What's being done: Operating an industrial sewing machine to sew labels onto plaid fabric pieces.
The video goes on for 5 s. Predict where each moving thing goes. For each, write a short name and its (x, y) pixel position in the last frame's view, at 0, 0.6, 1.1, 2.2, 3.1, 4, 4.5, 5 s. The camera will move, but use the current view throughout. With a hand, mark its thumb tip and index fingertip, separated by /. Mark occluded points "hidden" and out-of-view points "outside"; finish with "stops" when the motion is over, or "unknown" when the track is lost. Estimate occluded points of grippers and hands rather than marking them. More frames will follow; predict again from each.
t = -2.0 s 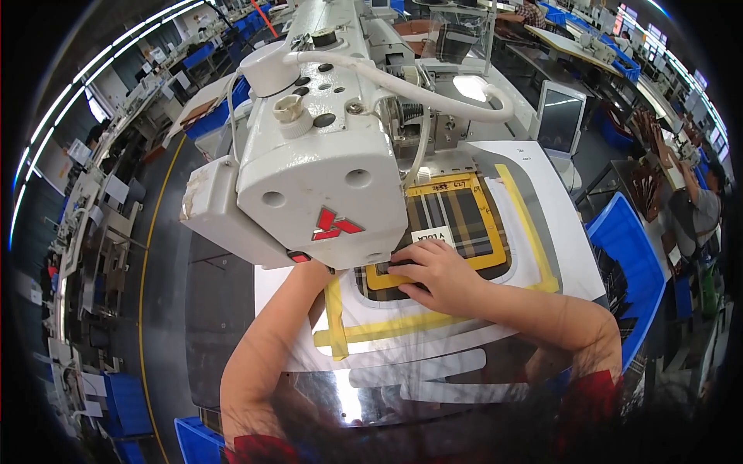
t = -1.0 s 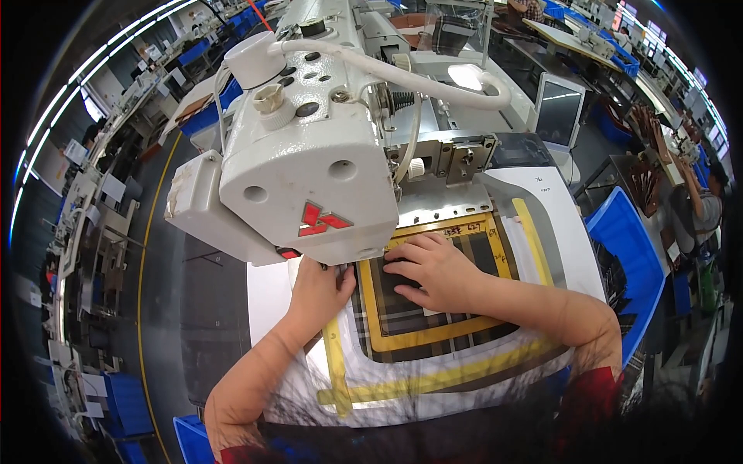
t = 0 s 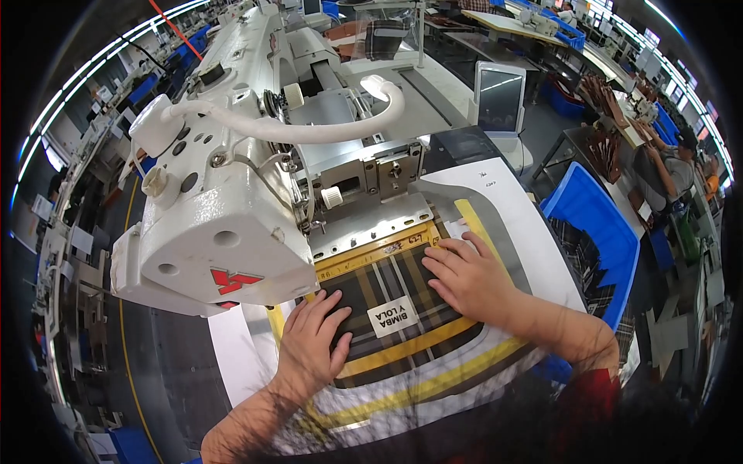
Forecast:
plaid fabric panel with labelled pocket: (389, 302) (388, 301) (382, 299) (368, 305) (365, 300) (350, 279) (337, 272) (338, 272)
left hand: (345, 337)/(345, 310) (344, 334)/(346, 308) (339, 333)/(338, 306) (408, 308)/(399, 272) (409, 311)/(414, 289) (407, 314)/(404, 288) (397, 290)/(388, 263) (445, 330)/(445, 296)
right hand: (434, 283)/(430, 261) (434, 278)/(427, 259) (430, 279)/(424, 258) (420, 283)/(413, 264) (450, 318)/(434, 310) (436, 290)/(423, 283) (424, 247)/(420, 239) (427, 240)/(421, 231)

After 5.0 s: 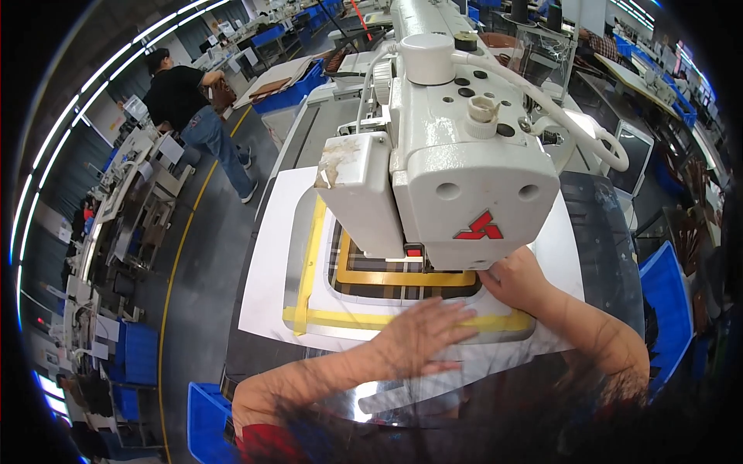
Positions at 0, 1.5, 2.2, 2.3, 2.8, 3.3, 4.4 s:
plaid fabric panel with labelled pocket: (389, 262) (478, 236) (611, 204) (544, 200) (151, 333) (252, 442) hidden
left hand: (457, 362)/(474, 328) (432, 387)/(458, 370) (508, 366)/(531, 310) (509, 340)/(506, 287) (147, 373)/(137, 359) (247, 427)/(244, 427) (434, 333)/(422, 321)
right hand: (482, 268)/(480, 257) (548, 282)/(545, 268) (598, 247)/(600, 243) (527, 349)/(538, 344) (586, 375)/(587, 366) (562, 348)/(558, 337) (446, 307)/(455, 298)

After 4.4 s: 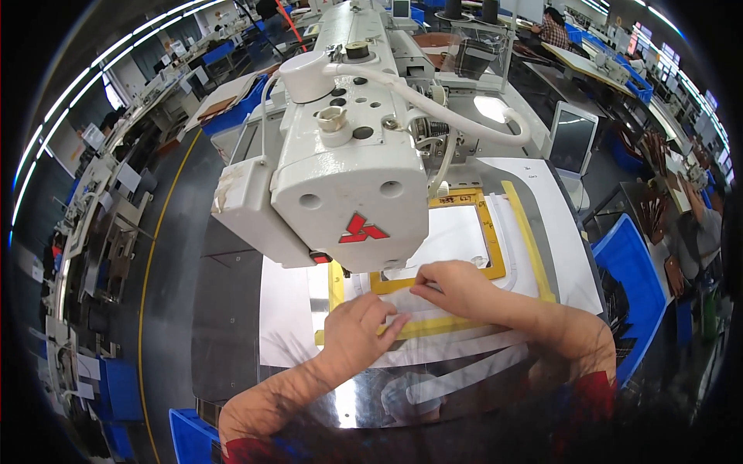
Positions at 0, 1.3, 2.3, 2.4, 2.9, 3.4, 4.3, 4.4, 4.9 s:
plaid fabric panel: hidden hidden (225, 403) (227, 400) (240, 413) (193, 415) (271, 355) (274, 353) (306, 325)
left hand: (409, 320)/(397, 310) (446, 392)/(473, 362) (257, 402)/(245, 396) (262, 401)/(250, 394) (219, 403)/(220, 402) (169, 410)/(174, 410) (290, 304)/(282, 286) (290, 307)/(284, 289) (321, 248)/(316, 231)
right hand: (416, 295)/(423, 286) (480, 234)/(490, 230) (500, 234)/(498, 234) (498, 236)/(497, 236) (492, 239)/(494, 242) (489, 240)/(491, 242) (395, 344)/(375, 339) (376, 353)/(350, 347) (371, 333)/(353, 321)

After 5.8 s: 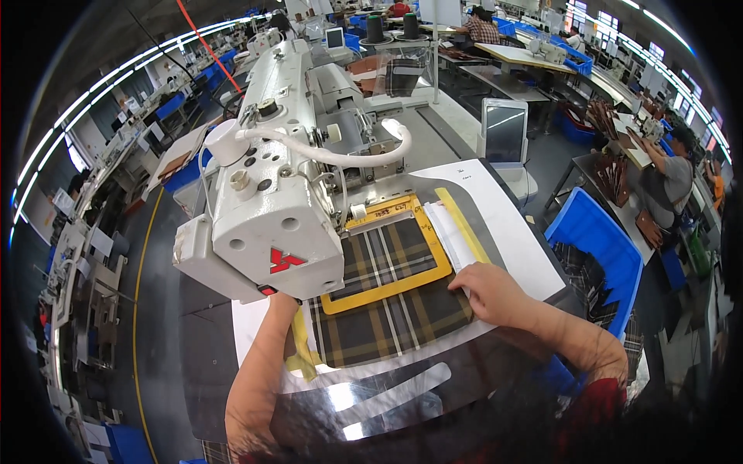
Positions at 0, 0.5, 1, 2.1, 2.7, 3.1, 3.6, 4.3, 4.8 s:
plaid fabric panel: (385, 290) (382, 282) (380, 262) stops
small plaid pocket piece with white label: hidden hidden hidden hidden hidden (567, 297) (561, 293) (581, 268) (557, 276)
left hand: (321, 254)/(314, 234) (307, 267)/(298, 250) (290, 276)/(281, 262) (359, 363)/(352, 338) (350, 366)/(348, 345) (364, 400)/(381, 380) (346, 387)/(361, 372) (372, 404)/(385, 391) (363, 402)/(375, 391)
right hand: (469, 293)/(456, 287) (424, 217)/(427, 214) (432, 184)/(433, 180) (447, 325)/(444, 298) (433, 323)/(433, 301) (575, 252)/(576, 249) (557, 296)/(558, 279) (594, 254)/(592, 249) (553, 287)/(556, 279)

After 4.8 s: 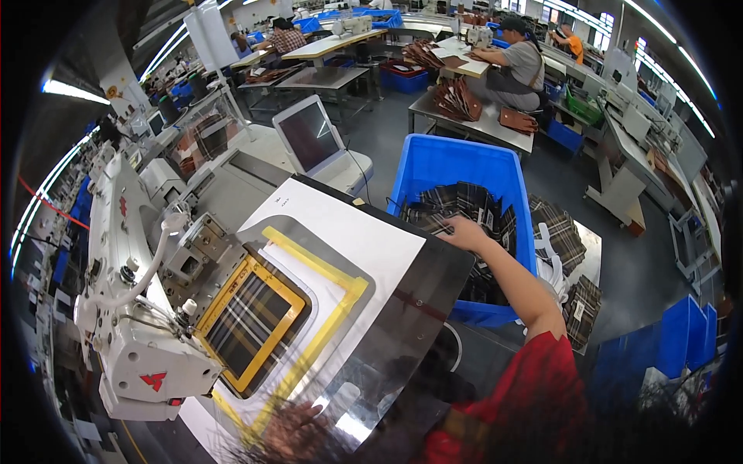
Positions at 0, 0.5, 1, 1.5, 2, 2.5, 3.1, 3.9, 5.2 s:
small plaid pocket piece with white label: (439, 223) (454, 217) (312, 350) (289, 301) (253, 323) (259, 311) (248, 317) (245, 320) (258, 321)
left hand: (326, 437)/(327, 424) (315, 428)/(319, 414) (299, 366)/(307, 352) (250, 410)/(256, 395) (226, 354)/(212, 335) (240, 366)/(232, 351) (245, 369)/(234, 352) (231, 365)/(226, 347) (240, 378)/(231, 362)
right hand: (444, 234)/(443, 225) (468, 204)/(468, 208) (356, 363)/(318, 354) (299, 259)/(300, 264) (252, 290)/(256, 290) (272, 377)/(260, 373) (269, 372)/(254, 369) (269, 374)/(254, 371) (261, 355)/(256, 351)

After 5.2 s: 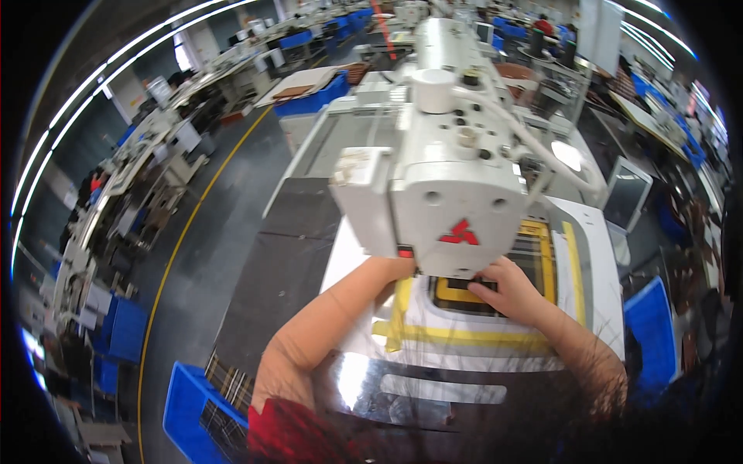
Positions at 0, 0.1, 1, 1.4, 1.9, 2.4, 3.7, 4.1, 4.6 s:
plaid fabric panel: (482, 278) (482, 278) (493, 262) (494, 265) (499, 267) stops
left hand: (407, 269)/(414, 252) (407, 267)/(416, 251) (424, 252)/(423, 234) (417, 256)/(418, 237) (448, 288)/(462, 263) (447, 286)/(461, 264) (500, 295)/(505, 263) (510, 296)/(515, 262) (517, 299)/(520, 258)
right hand: (472, 289)/(470, 281) (471, 269)/(470, 255) (463, 272)/(461, 252) (479, 277)/(482, 253) (527, 275)/(529, 256) (528, 274)/(529, 256) (524, 277)/(527, 257) (526, 278)/(525, 258) (535, 303)/(530, 289)

